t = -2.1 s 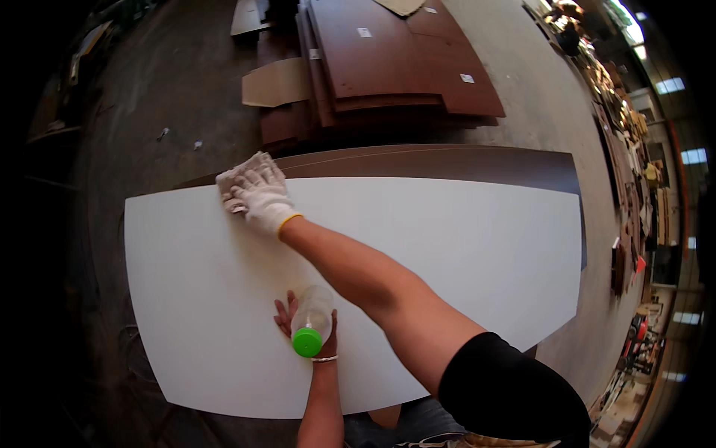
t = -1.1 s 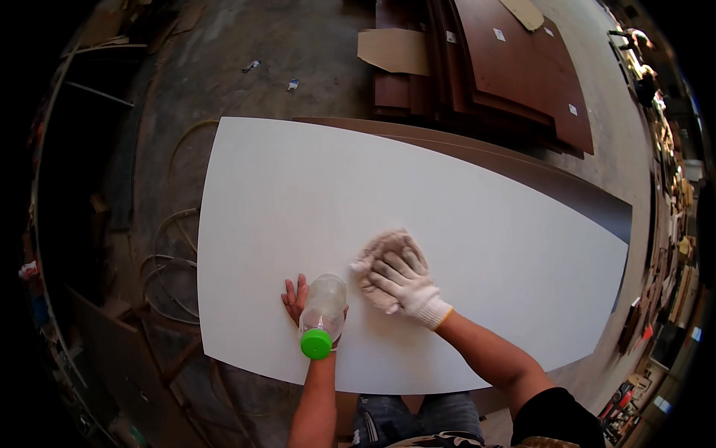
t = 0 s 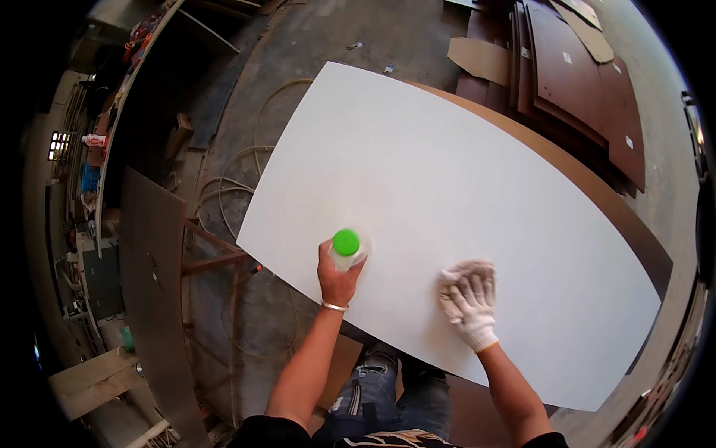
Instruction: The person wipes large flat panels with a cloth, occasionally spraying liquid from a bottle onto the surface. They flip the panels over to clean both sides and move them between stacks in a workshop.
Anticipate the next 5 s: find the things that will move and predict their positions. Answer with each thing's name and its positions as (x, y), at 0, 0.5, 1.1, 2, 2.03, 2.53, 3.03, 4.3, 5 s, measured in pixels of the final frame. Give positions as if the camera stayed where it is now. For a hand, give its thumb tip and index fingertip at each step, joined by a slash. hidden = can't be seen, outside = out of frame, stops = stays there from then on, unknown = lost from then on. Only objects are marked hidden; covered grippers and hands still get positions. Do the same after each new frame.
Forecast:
beige wiping cloth: (468, 282) (546, 251) (302, 257) (588, 281) (592, 290) (447, 350) (372, 345) (410, 339) (410, 339)
clear bottle with green cap: (349, 248) (286, 312) (150, 260) hidden hidden hidden hidden hidden hidden
large glossy brown panel: (470, 409) (470, 409) (470, 409) (470, 409) (470, 409) (470, 409) (470, 409) (470, 409) (404, 401)
left hand: (365, 255)/(342, 240) (298, 316)/(276, 300) (150, 258)/(146, 260) (279, 292)/(264, 276) (292, 299)/(279, 281) (373, 331)/(403, 314) (372, 299)/(411, 291) (328, 309)/(335, 301) (387, 310)/(382, 294)
right hand: (455, 311)/(454, 287) (527, 247)/(535, 231) (299, 285)/(286, 264) (581, 284)/(591, 274) (583, 293)/(592, 284) (429, 360)/(449, 348) (376, 356)/(368, 351) (335, 391)/(334, 392) (324, 384)/(319, 380)

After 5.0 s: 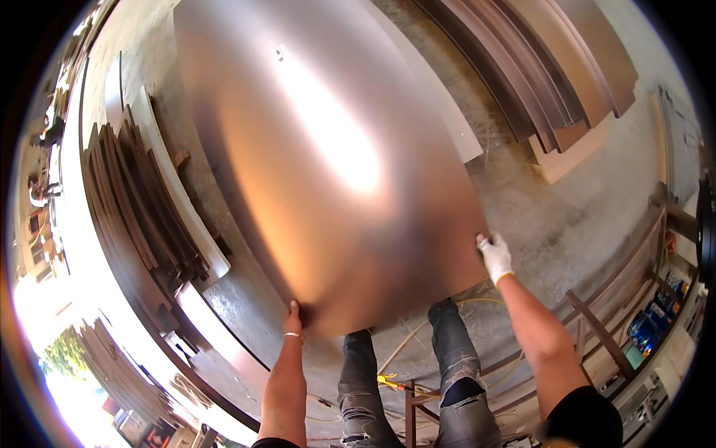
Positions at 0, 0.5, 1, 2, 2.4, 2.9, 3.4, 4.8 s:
large glossy brown panel: (330, 151) (308, 183) (355, 208) (454, 150) (475, 174) (393, 243) (318, 188) (320, 142)
left hand: (291, 298)/(297, 303) (283, 340)/(286, 345) (346, 442)/(332, 427) outside outside (327, 439)/(308, 421) (285, 326)/(288, 337) (364, 331)/(361, 326)
right hand: (479, 235)/(486, 236) (465, 252)/(473, 246) (480, 244)/(474, 249) (488, 275)/(480, 280) (488, 275)/(482, 281) (467, 270)/(463, 275) (460, 269)/(485, 254) (459, 272)/(462, 264)

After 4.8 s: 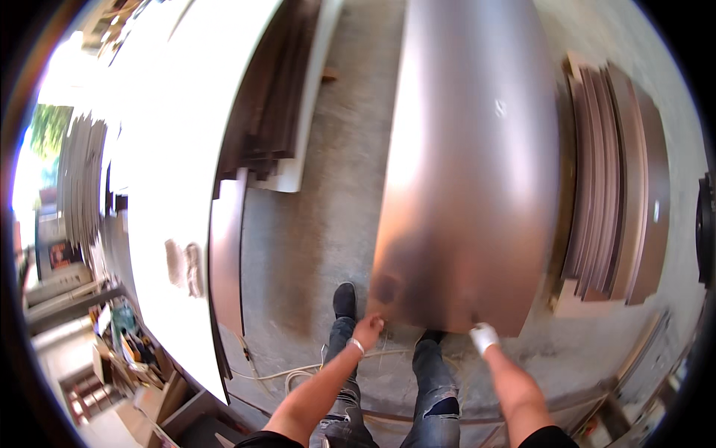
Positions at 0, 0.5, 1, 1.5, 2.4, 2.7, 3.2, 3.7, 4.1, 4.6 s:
beige wiping cloth: (183, 267) (223, 251) (249, 409) outside hidden hidden hidden hidden hidden hidden
large panel, white on one side and brown on the other: (173, 134) (173, 134) (173, 134) (173, 134) (234, 173) (237, 161) (249, 130) (245, 118) (192, 171) (190, 155)
large glossy brown panel: (464, 168) (512, 99) stops
left hand: (381, 321)/(379, 315) (257, 272)/(226, 250) (258, 410)/(252, 406) outside (277, 320)/(255, 296) (276, 270)/(261, 246) (275, 265)/(256, 247) (254, 308)/(235, 286) (160, 374)/(147, 341) (58, 307)/(51, 298)
right hand: (474, 329)/(476, 325) (287, 279)/(292, 266) (282, 317)/(279, 311) (306, 333)/(300, 330) (287, 146)/(312, 148) (304, 117)/(334, 127) (329, 58)/(341, 70) (330, 75)/(339, 81) (175, 97)/(204, 92) unknown

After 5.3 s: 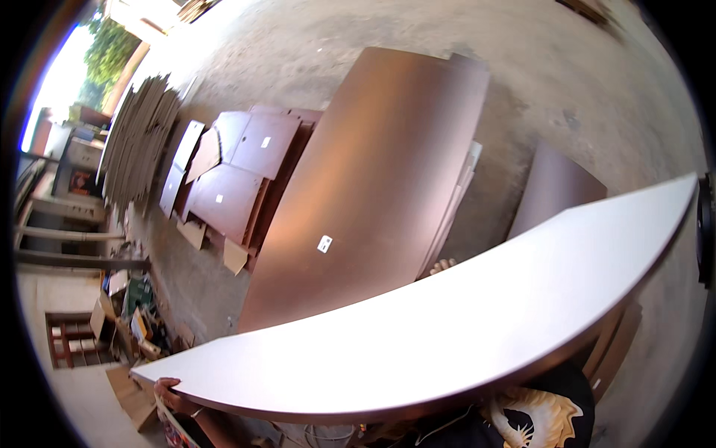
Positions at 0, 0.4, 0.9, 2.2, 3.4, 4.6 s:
large panel, white on one side and brown on the other: (431, 336) (395, 364) (412, 409) (570, 389) (526, 316) (533, 308)
left hand: (157, 385)/(173, 387) (171, 400)/(177, 399) (149, 390)/(158, 388) unknown
right hand: (467, 261)/(459, 260) (471, 269)/(464, 270) (470, 323)/(482, 316) (458, 396)/(464, 384) (421, 334)/(425, 329) (443, 317)/(440, 301)

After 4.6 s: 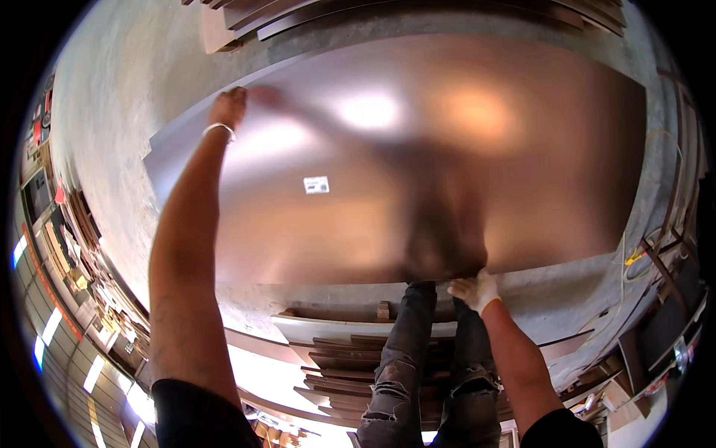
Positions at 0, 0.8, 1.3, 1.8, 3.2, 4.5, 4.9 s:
large panel, white on one side and brown on the other: (403, 162) (368, 177) (356, 180) (363, 179) (488, 351) stops
large glossy brown panel: hidden hidden hidden hidden (392, 397) (468, 373) (500, 374)
left hand: (245, 88)/(241, 92) (300, 265)/(316, 266) (314, 256)/(328, 262) (321, 248)/(328, 252) (441, 381)/(423, 393) (567, 360)/(566, 350) (553, 366)/(549, 355)
right hand: (486, 267)/(465, 272) (506, 254)/(494, 252) (518, 250)/(504, 253) (515, 249)/(504, 256) (340, 376)/(338, 365) (329, 355)/(338, 351) (391, 395)/(376, 396)

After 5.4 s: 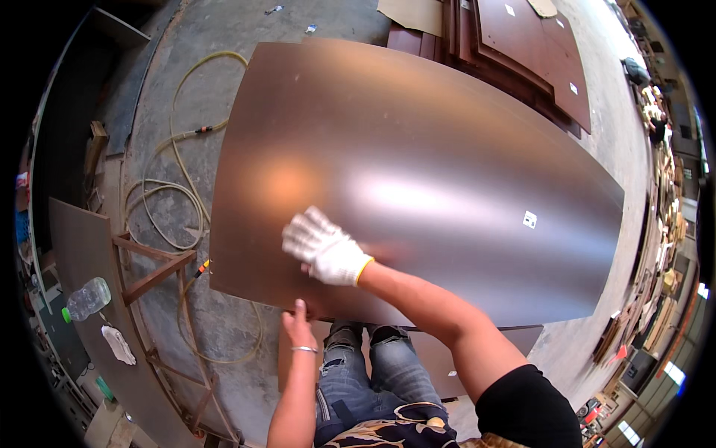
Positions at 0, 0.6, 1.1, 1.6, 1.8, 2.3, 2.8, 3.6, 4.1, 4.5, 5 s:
beige wiping cloth: (119, 345) (119, 345) (119, 345) (119, 345) (119, 345) (121, 346) (106, 381) (271, 295) (243, 310) (184, 319) (145, 342)
clear bottle with green cap: (87, 300) (87, 300) (87, 300) (87, 300) (87, 300) (87, 300) (87, 300) (87, 300) (92, 289) (93, 292) (51, 318)
large glossy brown panel: (414, 185) (412, 184) (403, 192) (451, 183) stops
left hand: (299, 298)/(299, 298) (268, 279)/(229, 293) (276, 288)/(235, 302) (253, 317)/(253, 313) (230, 320)/(233, 319) (145, 360)/(134, 357) (112, 398)/(108, 377) (163, 347)/(158, 334) (112, 273)/(102, 268) (126, 267)/(121, 254) (86, 287)/(83, 285)
right hand: (307, 267)/(289, 246) (314, 143)/(312, 111) (314, 84)/(323, 63) (227, 284)/(225, 270) (236, 298)/(238, 285) (198, 339)/(188, 325) (114, 393)/(118, 369) (271, 277)/(269, 266) (262, 326)/(265, 281) (201, 325)/(204, 284) (170, 372)/(155, 298)

